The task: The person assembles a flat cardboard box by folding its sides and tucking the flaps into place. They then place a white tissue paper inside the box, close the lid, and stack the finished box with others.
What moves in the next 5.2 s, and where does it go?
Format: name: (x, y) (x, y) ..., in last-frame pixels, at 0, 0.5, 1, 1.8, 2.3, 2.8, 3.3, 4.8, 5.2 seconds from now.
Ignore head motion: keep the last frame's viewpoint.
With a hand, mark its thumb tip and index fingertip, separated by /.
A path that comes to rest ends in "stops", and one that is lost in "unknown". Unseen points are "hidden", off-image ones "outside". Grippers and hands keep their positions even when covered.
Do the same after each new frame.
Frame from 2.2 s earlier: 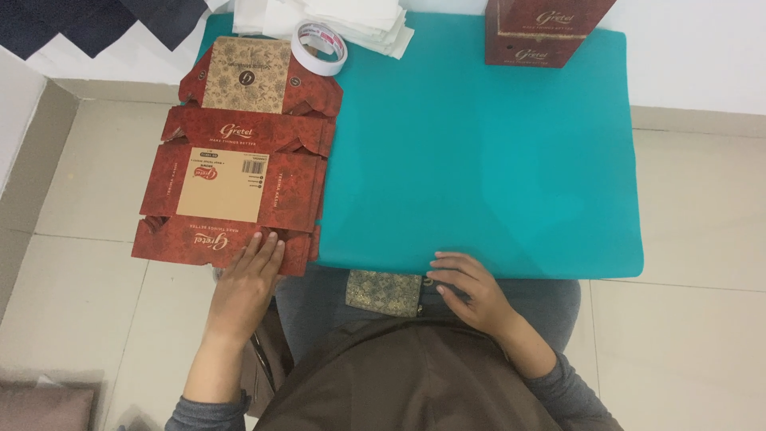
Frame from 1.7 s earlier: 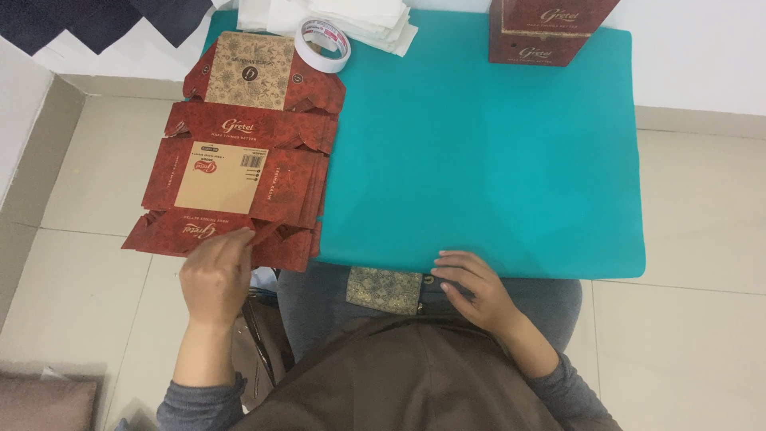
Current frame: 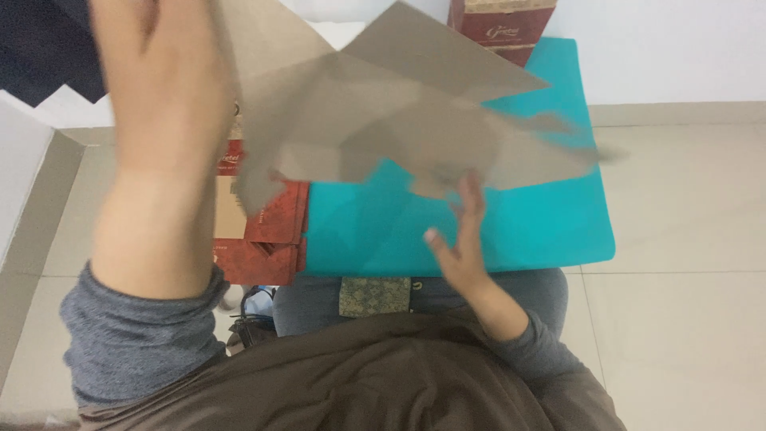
flat red and tan cardboard box: hidden (372, 185) (409, 185) (409, 171) stops
right hand: (431, 229)/(462, 180) (454, 234)/(462, 197) (476, 260)/(476, 238) (474, 253)/(503, 223) (446, 289)/(444, 255) (446, 297)/(449, 259) (464, 256)/(481, 233) (417, 296)/(409, 260) (458, 268)/(468, 227)

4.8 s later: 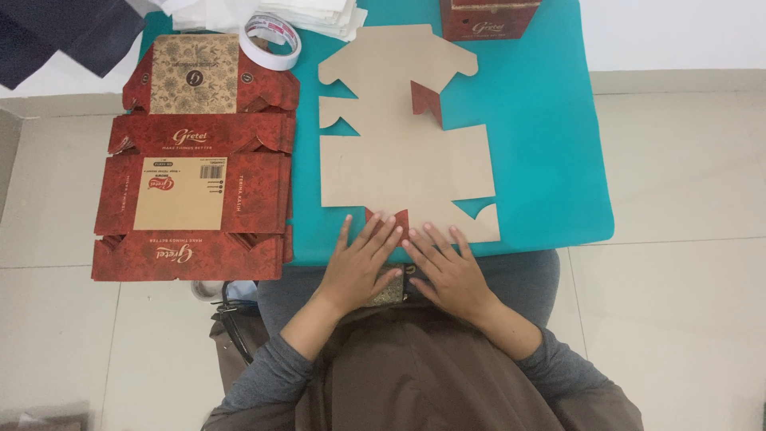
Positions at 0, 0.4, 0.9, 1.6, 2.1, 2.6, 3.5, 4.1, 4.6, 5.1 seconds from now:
flat red and tan cardboard box: (399, 144) (402, 145) (401, 147) (395, 145) (399, 144) (397, 146) (388, 149) (378, 149) stops
left hand: (401, 269)/(400, 227) (353, 233)/(319, 211) (370, 260)/(377, 225) (381, 236)/(390, 206) (384, 253)/(377, 216) (397, 235)/(395, 200) (414, 254)/(412, 221) (430, 237)/(418, 194) (431, 236)/(418, 193) (402, 239)/(386, 190)
right hand: (411, 279)/(402, 243) (452, 248)/(462, 205) (457, 247)/(458, 223) (452, 195)/(455, 175) (432, 250)/(444, 209) (436, 224)/(448, 185) (475, 211)/(489, 176) (431, 243)/(421, 200) (420, 207)/(420, 162) (411, 237)/(409, 197)

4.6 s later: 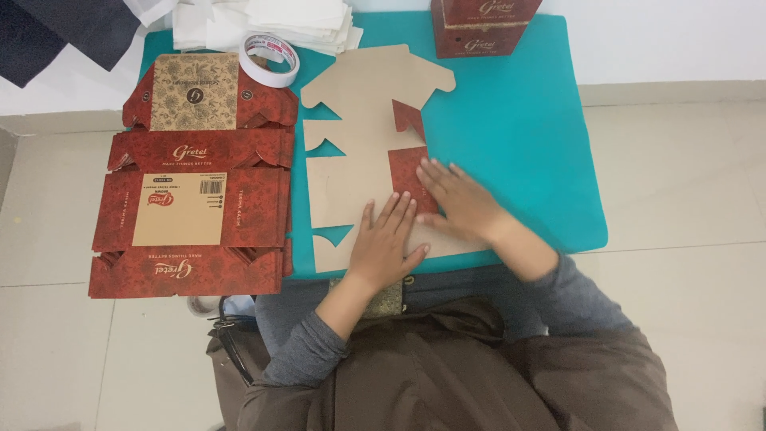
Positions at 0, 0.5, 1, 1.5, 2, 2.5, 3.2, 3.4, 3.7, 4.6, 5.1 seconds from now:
flat red and tan cardboard box: (375, 162) (376, 166) (380, 162) (391, 161) (389, 160) (386, 161) (396, 200) (403, 200) (399, 196) (413, 157) (397, 147)
left hand: (428, 247)/(415, 205) (400, 251)/(383, 203) (358, 244)/(312, 205) (368, 244)/(355, 199) (377, 209)/(362, 174) (384, 236)/(369, 192) (318, 210)/(295, 168) (323, 210)/(303, 169) (351, 286)/(336, 305) (306, 207)/(270, 190) (379, 228)/(377, 193)
right hand: (417, 219)/(416, 174) (409, 248)/(406, 210) (432, 233)/(441, 195) (386, 255)/(383, 212) (373, 265)/(375, 220) (395, 255)/(396, 219) (439, 267)/(433, 266) (488, 223)/(480, 205) (504, 174)/(491, 159) (390, 274)/(387, 254) (493, 198)/(512, 164)

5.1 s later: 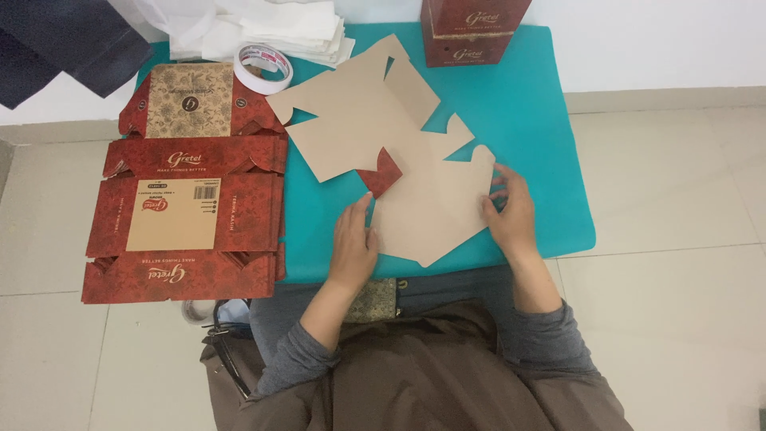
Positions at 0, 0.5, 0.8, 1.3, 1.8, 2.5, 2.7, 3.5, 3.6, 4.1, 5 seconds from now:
flat red and tan cardboard box: (389, 150) (394, 170) (391, 170) (392, 170) (386, 168) (385, 168) (387, 168) (389, 165) (390, 166) (389, 163) (383, 157)
left hand: (373, 229)/(370, 194) (358, 210)/(348, 188) (386, 227)/(393, 212) (384, 235)/(362, 198) (404, 239)/(389, 200) (401, 239)/(385, 200) (391, 236)/(372, 200) (359, 224)/(362, 195) (364, 216)/(360, 186) (347, 196)/(325, 155) (406, 265)/(413, 234)
right hand: (484, 199)/(501, 165) (462, 250)/(476, 214) (452, 252)/(473, 206) (467, 222)/(490, 179) (428, 231)/(422, 194) (419, 245)/(422, 201) (422, 228)/(429, 192) (449, 222)/(456, 188) (450, 222)/(456, 189) (450, 221)/(459, 188) (445, 211)/(463, 166)

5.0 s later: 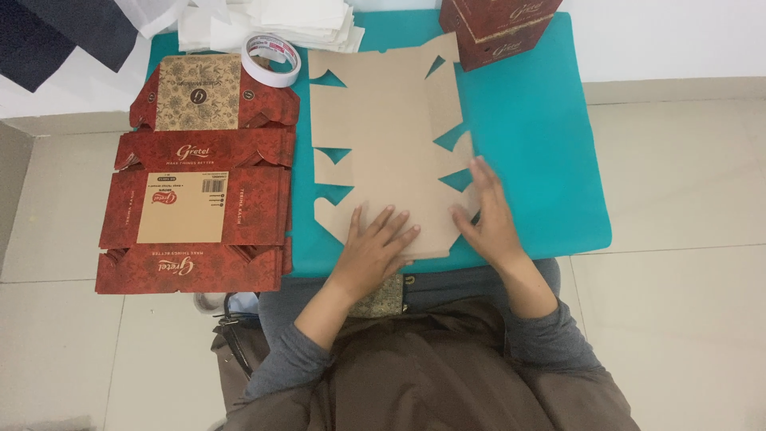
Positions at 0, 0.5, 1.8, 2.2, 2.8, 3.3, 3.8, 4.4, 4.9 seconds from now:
left hand: (412, 261)/(420, 229) (419, 263)/(415, 207) (355, 268)/(347, 238) (362, 263)/(359, 229) (386, 224)/(371, 188) (337, 229)/(333, 196) (374, 251)/(382, 239) (365, 267)/(373, 240) (404, 274)/(406, 273)
right hand: (453, 206)/(473, 160) (436, 257)/(430, 220) (441, 265)/(449, 226) (440, 265)/(450, 227) (439, 266)/(450, 228) (435, 252)/(436, 234) (433, 243)/(426, 235) (428, 272)/(425, 239) (456, 252)/(447, 252)

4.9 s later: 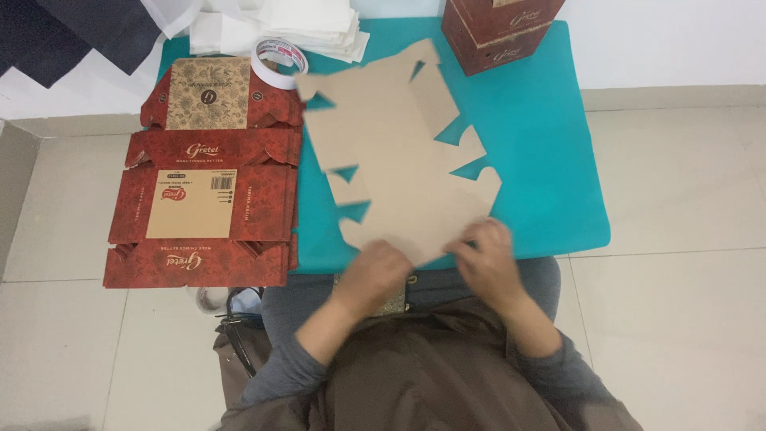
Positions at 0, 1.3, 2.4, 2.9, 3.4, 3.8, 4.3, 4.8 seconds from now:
flat red and tan cardboard box: (399, 156) (406, 177) (408, 183) (404, 180) (436, 170) (383, 185) (379, 187) (385, 183)
left hand: (409, 270)/(411, 269) (449, 255)/(455, 226) (447, 257)/(441, 218) (398, 255)/(403, 215) (378, 236)/(378, 208) (334, 224)/(311, 192) (358, 235)/(348, 211) (361, 232)/(354, 208)
right hand: (460, 250)/(451, 249) (460, 228)/(446, 193) (454, 198)/(465, 154) (441, 241)/(463, 191) (530, 204)/(515, 199) (395, 254)/(398, 214) (438, 274)/(433, 219) (413, 177)/(417, 138)

